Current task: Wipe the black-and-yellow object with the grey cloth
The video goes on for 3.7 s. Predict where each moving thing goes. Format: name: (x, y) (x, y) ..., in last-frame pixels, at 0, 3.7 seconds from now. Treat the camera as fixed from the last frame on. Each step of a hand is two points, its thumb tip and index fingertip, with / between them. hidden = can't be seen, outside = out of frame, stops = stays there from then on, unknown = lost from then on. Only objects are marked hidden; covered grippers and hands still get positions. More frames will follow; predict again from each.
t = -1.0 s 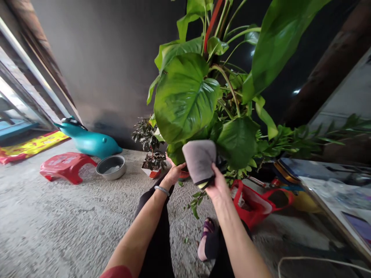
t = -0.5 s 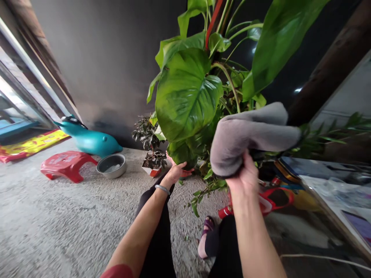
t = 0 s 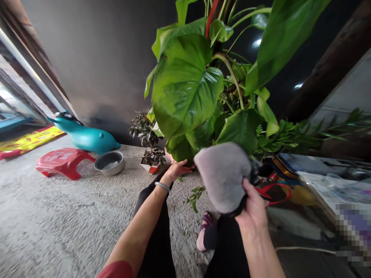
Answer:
grey cloth with black trim and yellow underside: (225, 176) (229, 212)
right hand: (238, 177)/(236, 174) (237, 207)/(233, 205)

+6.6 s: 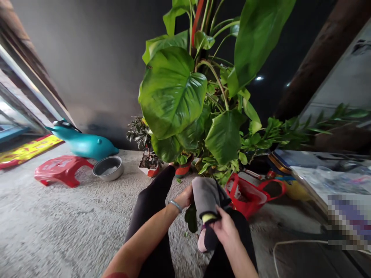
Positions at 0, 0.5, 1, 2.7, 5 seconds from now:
grey cloth with black trim and yellow underside: (208, 199) (213, 140) (214, 151) (238, 138) (244, 138)
left hand: (199, 183)/(202, 187) (167, 161)/(163, 159) (178, 164)/(176, 164) (216, 147)/(214, 147) (187, 148)/(183, 146)
right hand: (213, 202)/(216, 202) (209, 156)/(210, 152) (218, 150)/(219, 145) (244, 152)/(245, 146) (252, 143)/(254, 138)

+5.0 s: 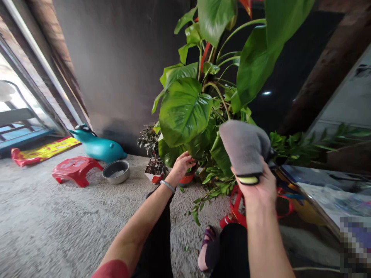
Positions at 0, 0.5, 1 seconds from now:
grey cloth with black trim and yellow underside: (244, 150) (238, 167) (207, 193)
left hand: (192, 156)/(189, 154) (191, 155)/(190, 157) (180, 160)/(182, 158)
right hand: (252, 155)/(253, 150) (248, 170)/(248, 165) (218, 187)/(218, 184)

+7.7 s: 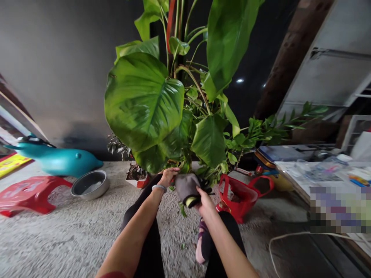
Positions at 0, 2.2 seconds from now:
grey cloth with black trim and yellow underside: (188, 188) (220, 212)
right hand: (194, 184)/(196, 185) (232, 211)/(230, 206)

